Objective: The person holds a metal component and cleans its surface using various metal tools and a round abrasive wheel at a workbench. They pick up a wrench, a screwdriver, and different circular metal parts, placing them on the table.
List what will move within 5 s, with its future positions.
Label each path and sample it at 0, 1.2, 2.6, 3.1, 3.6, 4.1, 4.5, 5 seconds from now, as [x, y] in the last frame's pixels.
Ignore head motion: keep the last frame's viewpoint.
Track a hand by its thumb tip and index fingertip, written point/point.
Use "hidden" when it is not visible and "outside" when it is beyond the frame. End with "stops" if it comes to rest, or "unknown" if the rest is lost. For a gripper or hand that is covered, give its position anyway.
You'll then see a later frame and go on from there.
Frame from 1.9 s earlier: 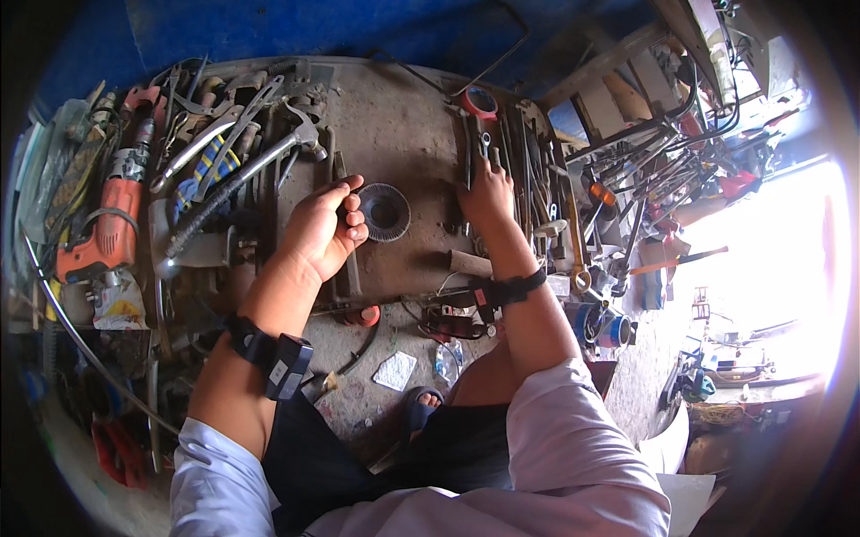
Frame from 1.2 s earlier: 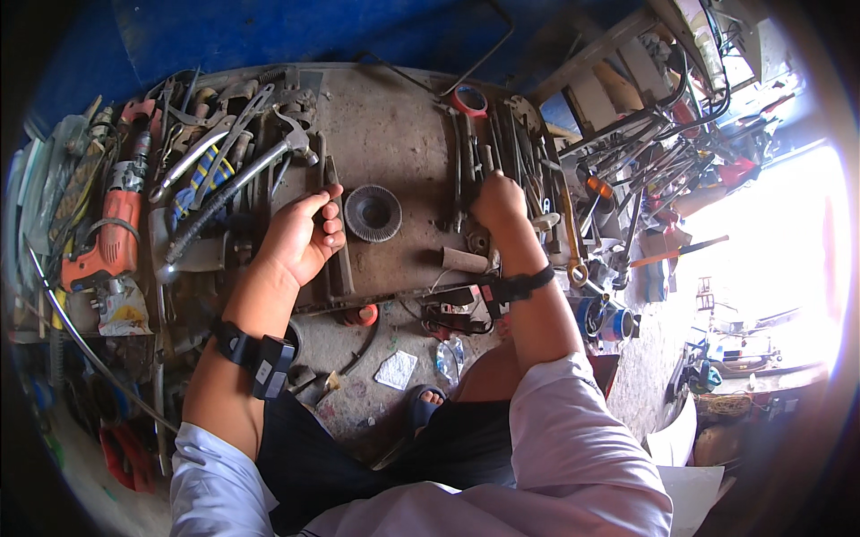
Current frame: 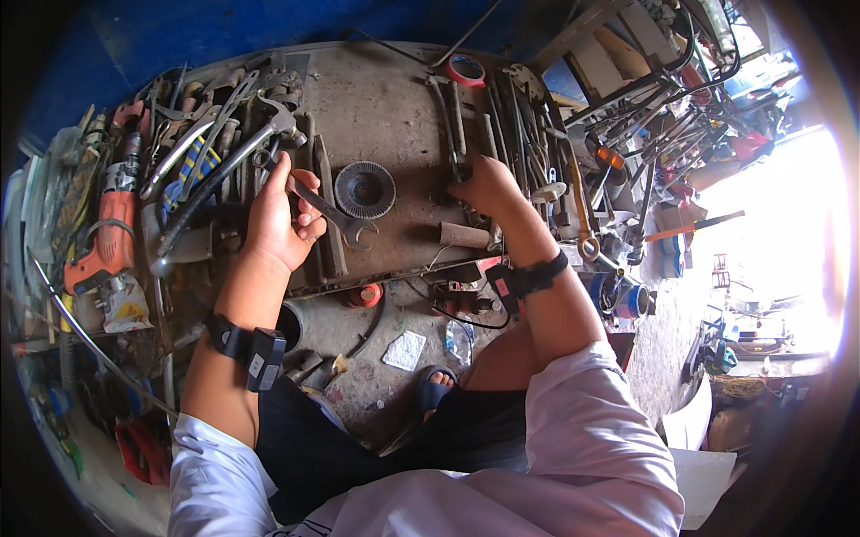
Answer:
silver combination wrench: [317, 203] [265, 217] [257, 217] [268, 220] [242, 218] [250, 221] [271, 214] [252, 239]
L-shaped socket wrench: [446, 132] [321, 86] [254, 140] stops
thick metal rod: [458, 118] [458, 118] [439, 111] [361, 126] [290, 183] [290, 232] stops
left hand: [287, 154]/[305, 183] [277, 153]/[285, 178] [258, 163]/[283, 160] [273, 166]/[297, 165] [226, 151]/[248, 147] [246, 153]/[266, 154] [278, 154]/[297, 157] [255, 172]/[275, 176]
right hand: [453, 189]/[474, 180] [355, 216]/[345, 177] [437, 147]/[442, 135] [387, 171]/[360, 146] [319, 199]/[310, 216] [426, 145]/[424, 132] [480, 169]/[502, 156] [453, 250]/[450, 221]

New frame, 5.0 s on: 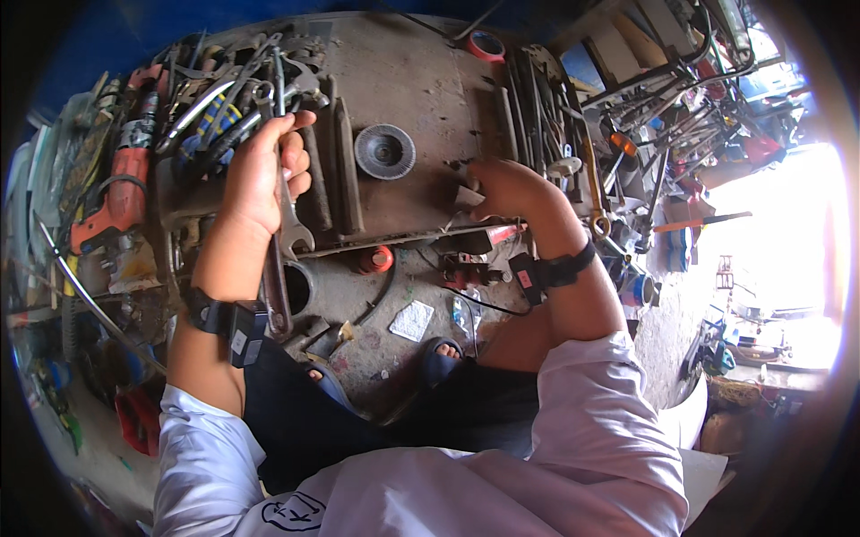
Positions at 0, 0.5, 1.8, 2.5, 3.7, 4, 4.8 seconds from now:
silver combination wrench: [281, 181] [250, 170] [281, 154] [282, 166] [169, 148] [154, 131] [347, 160]
short rusty pipe: [473, 200] [344, 190] [341, 182] [341, 182] [341, 182] [341, 182] hidden
long metal pipe: [509, 132] [509, 132] [529, 66] [370, 142] [346, 154] stops
claw hammer: [231, 137] [231, 137] [231, 137] [231, 137] [263, 21] outside [473, 137]
left hand: [290, 115]/[310, 121] [249, 100]/[271, 101] [287, 91]/[306, 99] [287, 100]/[308, 107] [133, 83]/[158, 74] [145, 48]/[174, 38] [377, 137]/[388, 146]
right hand: [477, 212]/[475, 184] [332, 183]/[352, 170] [532, 51]/[513, 71] [352, 154]/[363, 148] [217, 152]/[217, 145] outside/[255, 7] [497, 163]/[480, 149]

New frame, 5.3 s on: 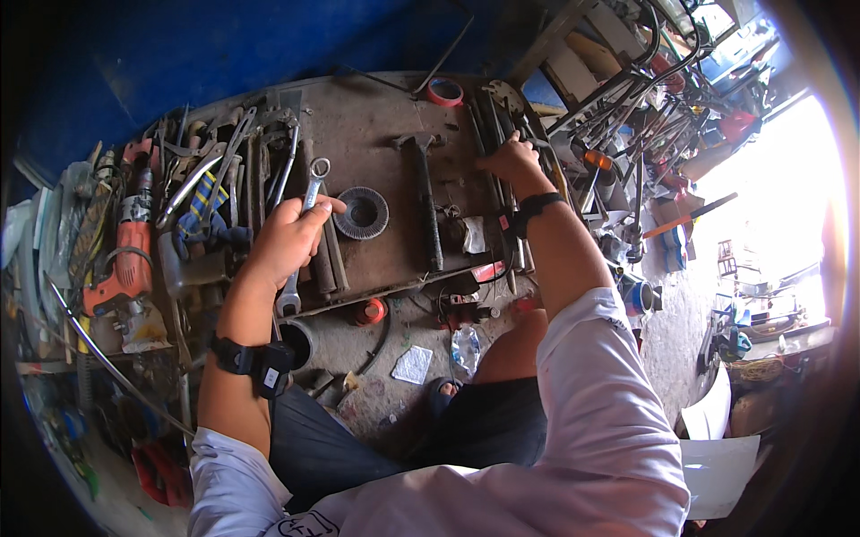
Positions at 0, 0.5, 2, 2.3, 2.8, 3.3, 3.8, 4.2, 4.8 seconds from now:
silver combination wrench: [304, 231] [294, 237] [175, 282] [174, 283] [226, 243] [232, 223] [230, 230] [226, 236] [221, 236]
bundle of long metal tools with a round flange: [505, 168] [493, 170] [267, 210] [260, 218] [268, 216] stops
bundle of rusty rods: [519, 158] [519, 158] [519, 158] [519, 158] [519, 158] [504, 163] [512, 169] [507, 177] [504, 181]
left hand: [327, 205]/[341, 215] [317, 213]/[331, 221] [171, 235]/[185, 241] [173, 240]/[188, 246] [223, 215]/[236, 216] [253, 193]/[264, 202] [252, 192]/[264, 203] [247, 199]/[259, 210] [243, 205]/[257, 215]
right hand: [477, 164]/[519, 130] [476, 158]/[484, 152] [218, 182]/[237, 187] [228, 183]/[245, 186] [409, 184]/[401, 180] [487, 180]/[519, 153] [493, 181]/[527, 153] [492, 182]/[517, 171] [487, 179]/[496, 183]

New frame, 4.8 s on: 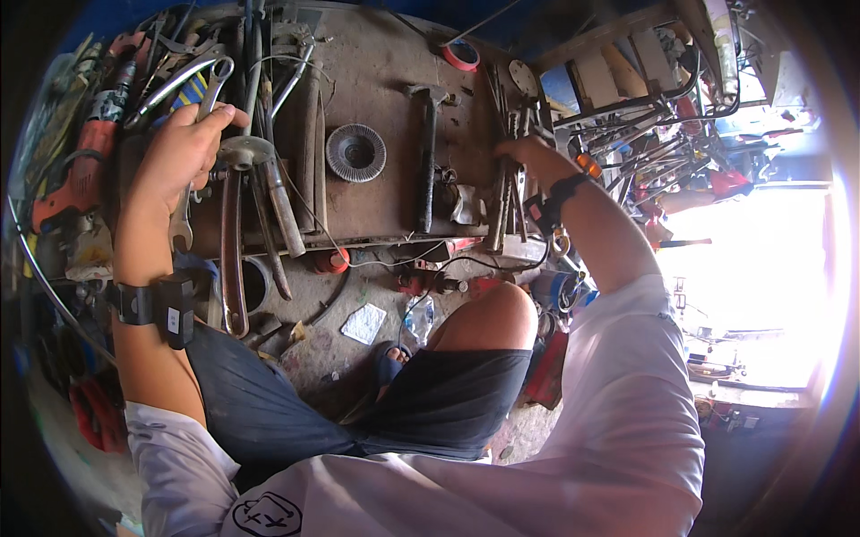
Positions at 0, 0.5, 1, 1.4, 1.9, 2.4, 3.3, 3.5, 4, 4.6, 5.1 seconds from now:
silver combination wrench: [196, 145] [192, 159] [167, 169] [183, 167] [181, 164] [173, 174] [183, 159] [186, 157] [249, 138] [263, 161] [261, 162]
bundle of rusty rods: [508, 158] [503, 161] [486, 147] [508, 159] [503, 176] [384, 142] [327, 137] stops
round abrasive flap disc: [355, 153] [355, 153] [355, 153] [355, 153] [355, 153] [355, 153] [364, 164] [365, 161] [360, 187] [297, 173] [288, 175]
bunch of tools with a large yellow wrench: hidden hidden hidden hidden hidden hidden [560, 180] [560, 180] [560, 180] [547, 187] [542, 181]
left hand: [233, 110]/[246, 126] [223, 123]/[234, 138] [210, 123]/[220, 140] [205, 125]/[220, 141] [213, 122]/[228, 138] [204, 132]/[218, 147] [217, 122]/[230, 139] [220, 120]/[233, 137] [324, 144]/[311, 153] [315, 161]/[305, 163] [312, 162]/[307, 159]
right hand: [491, 152]/[498, 159] [481, 160]/[496, 156] [475, 145]/[492, 141] [495, 149]/[497, 153] [497, 165]/[495, 170] [350, 120]/[355, 125] [373, 153]/[377, 134] [373, 150]/[379, 151] [377, 183]/[379, 160] [529, 163]/[560, 152] [528, 156]/[543, 157]

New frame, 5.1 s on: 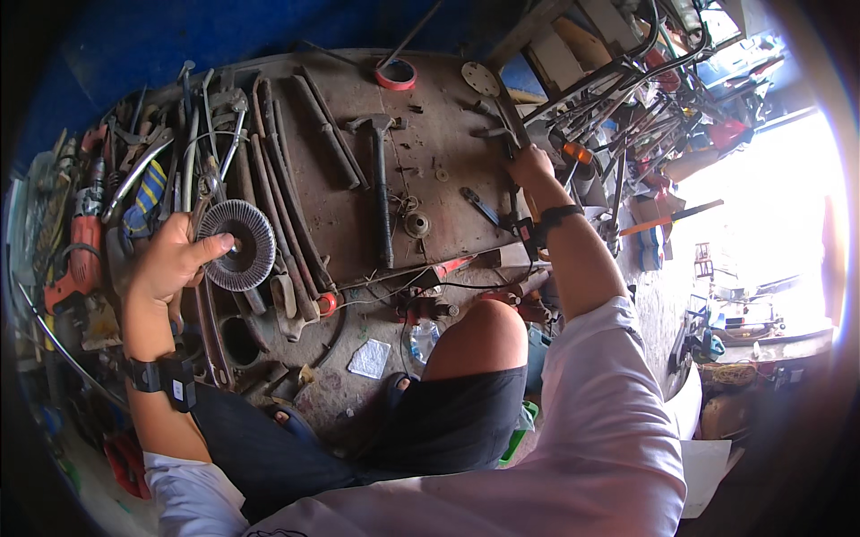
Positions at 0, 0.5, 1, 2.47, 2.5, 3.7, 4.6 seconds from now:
silver combination wrench: [191, 248] [162, 262] [114, 300] [142, 270] [142, 269] [159, 268] [175, 283]
claw hammer: [382, 185] [382, 185] [382, 185] [382, 185] [386, 200] [503, 165] [503, 165]
round abrasive flap disc: [234, 244] [215, 257] [147, 255] [184, 249] [184, 249] [195, 243] [167, 201]
bunch of tools with a large yellow wrench: [525, 185] [526, 170] [522, 177] [282, 198] stops
small black tool with a silver tip: [481, 207] [481, 207] [481, 207] hidden hidden [484, 210] [410, 177]
left hand: [231, 238]/[233, 233] [199, 256]/[199, 254] [139, 255]/[146, 257] [160, 254]/[167, 249] [161, 253]/[169, 247] [181, 237]/[189, 233] [153, 207]/[164, 248]
right hand: [505, 162]/[524, 159] [507, 169]/[525, 168] [516, 168]/[527, 163] [365, 200]/[391, 198] [361, 210]/[389, 204] [492, 226]/[501, 214] [402, 192]/[413, 184]

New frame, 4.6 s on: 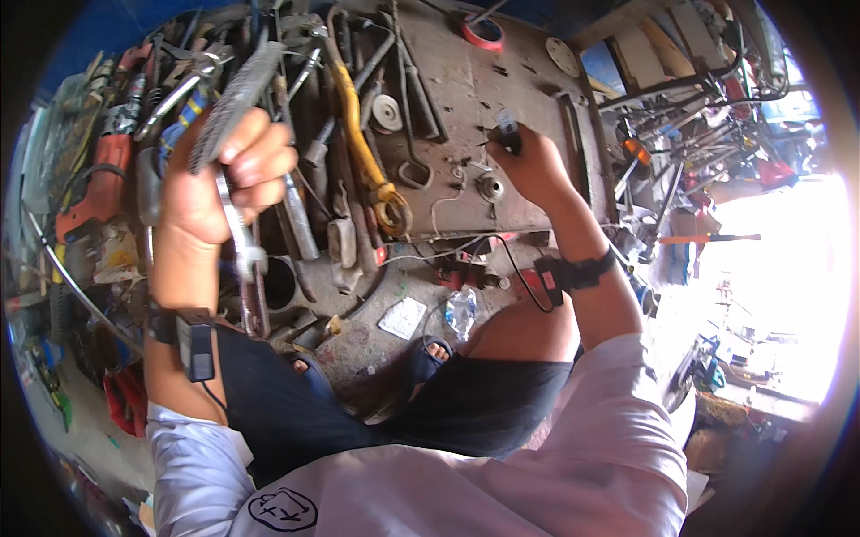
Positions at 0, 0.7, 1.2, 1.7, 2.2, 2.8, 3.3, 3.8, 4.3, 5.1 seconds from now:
silver combination wrench: [231, 208] [324, 211] [348, 207] [356, 214] [346, 192] [385, 189] [358, 181] [356, 204] [359, 201] [349, 199]
round abrasive flap disc: [235, 105] [332, 119] [353, 121] [367, 126] [351, 106] [399, 105] [370, 106] [360, 125] stops
small black tool with a silver tip: [509, 134] [531, 110] [502, 115] [544, 96] [498, 87] [442, 112] [362, 156] [549, 58] [531, 71] [467, 146]
tangled wire scrap: hidden [338, 161] [359, 164] [352, 182] [346, 169] [361, 161] [348, 170] [335, 180] [344, 180] [357, 166]
left hand: [218, 106]/[222, 161] [316, 122]/[333, 151] [336, 126]/[358, 151] [352, 131]/[355, 161] [340, 122]/[340, 148] [360, 112]/[361, 143] [361, 107]/[394, 111] [348, 123]/[366, 140] [357, 117]/[375, 136] [347, 122]/[368, 140]
right hand: [491, 148]/[501, 142] [509, 125]/[512, 119] [493, 127]/[501, 122] [510, 107]/[510, 107] [486, 100]/[491, 98] [521, 102]/[521, 99] [413, 180]/[403, 134] [553, 69]/[553, 64] [540, 80]/[537, 75] [471, 163]/[480, 156]

